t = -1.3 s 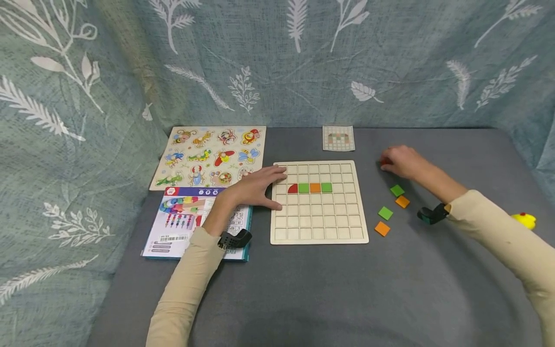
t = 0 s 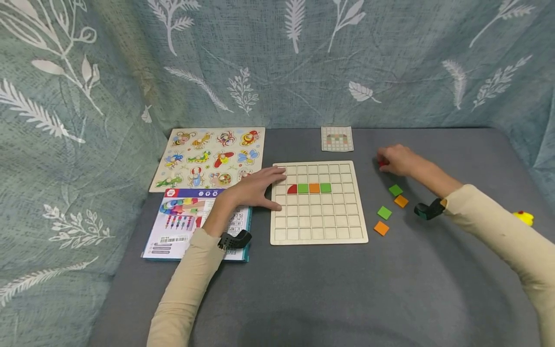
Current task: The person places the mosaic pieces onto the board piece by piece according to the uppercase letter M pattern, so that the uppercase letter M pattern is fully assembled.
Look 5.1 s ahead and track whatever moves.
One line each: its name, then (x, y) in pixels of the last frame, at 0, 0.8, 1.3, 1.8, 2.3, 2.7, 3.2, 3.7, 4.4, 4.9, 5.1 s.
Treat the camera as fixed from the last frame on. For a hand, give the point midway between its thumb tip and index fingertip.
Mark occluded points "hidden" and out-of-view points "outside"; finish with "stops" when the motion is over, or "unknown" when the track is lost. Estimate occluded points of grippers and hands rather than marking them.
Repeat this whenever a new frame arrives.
red quarter-circle mosaic tile: (382, 163) (371, 169) (343, 186) (336, 187) stops
right hand: (366, 167) (351, 175) (329, 185) (321, 188) (321, 190) (321, 191) (324, 192) (323, 189) (328, 179) (378, 161) (380, 167)

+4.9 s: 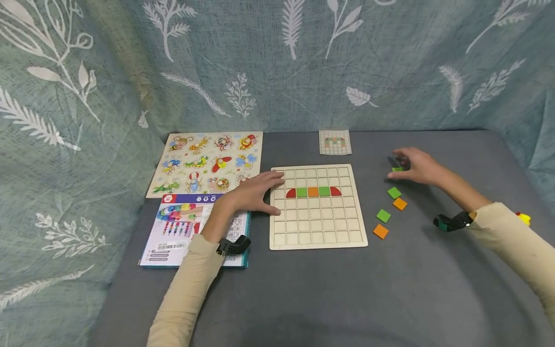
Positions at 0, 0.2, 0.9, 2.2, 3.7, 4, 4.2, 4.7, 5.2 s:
green square mosaic tile: (397, 171) (397, 171) (393, 176) (386, 174) (384, 173) (354, 183) (314, 198) (292, 203) (290, 203)
right hand: (376, 165) (378, 171) (374, 178) (367, 174) (368, 174) (340, 185) (302, 200) (278, 205) (277, 207)

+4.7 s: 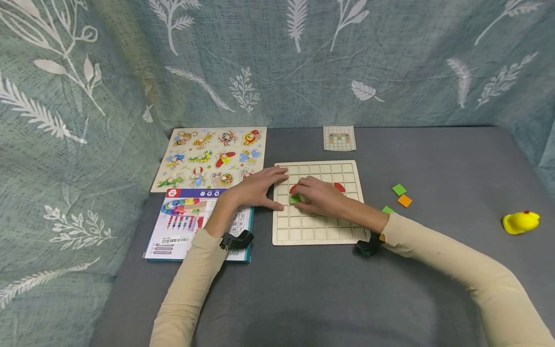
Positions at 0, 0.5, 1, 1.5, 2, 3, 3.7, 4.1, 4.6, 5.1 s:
right hand: (282, 201) (281, 202) (285, 206) (361, 207) (378, 204) (388, 190) (386, 195) (386, 197) (387, 197) (393, 193)

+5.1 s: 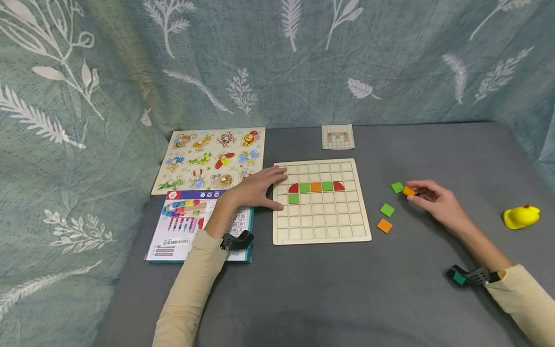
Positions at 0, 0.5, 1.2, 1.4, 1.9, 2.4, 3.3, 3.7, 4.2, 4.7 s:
orange square mosaic tile: (408, 191) (398, 183) (316, 204) (302, 207) (296, 209) stops
right hand: (392, 191) (383, 188) (306, 208) (291, 210) (283, 211) (282, 212) stops

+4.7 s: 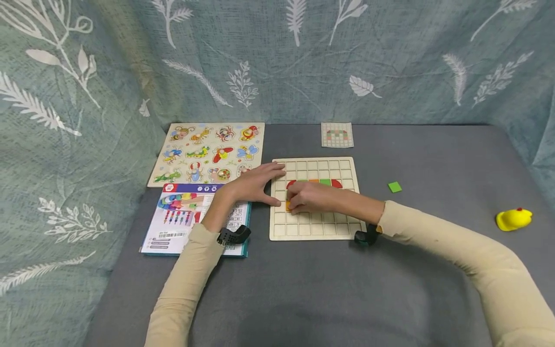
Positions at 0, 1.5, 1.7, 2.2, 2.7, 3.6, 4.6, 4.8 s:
right hand: (281, 211) (360, 179) (363, 185) (370, 195) (379, 190) (376, 188) (377, 187) (373, 200)

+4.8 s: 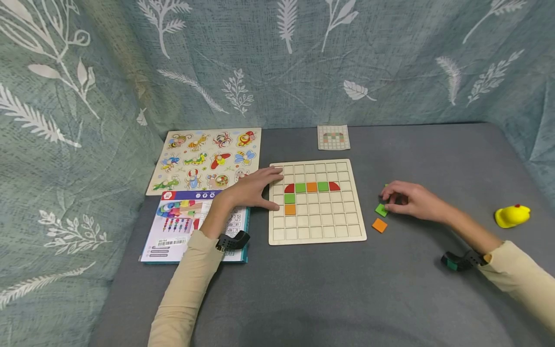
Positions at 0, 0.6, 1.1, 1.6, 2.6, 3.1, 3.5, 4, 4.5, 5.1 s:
green square mosaic tile: (382, 210) (382, 209) (382, 204) (355, 194) (335, 196) stops
right hand: (370, 202) (370, 214) (371, 208) (343, 197) (324, 198) (325, 196) (324, 197) (325, 200) (354, 210) (359, 220)

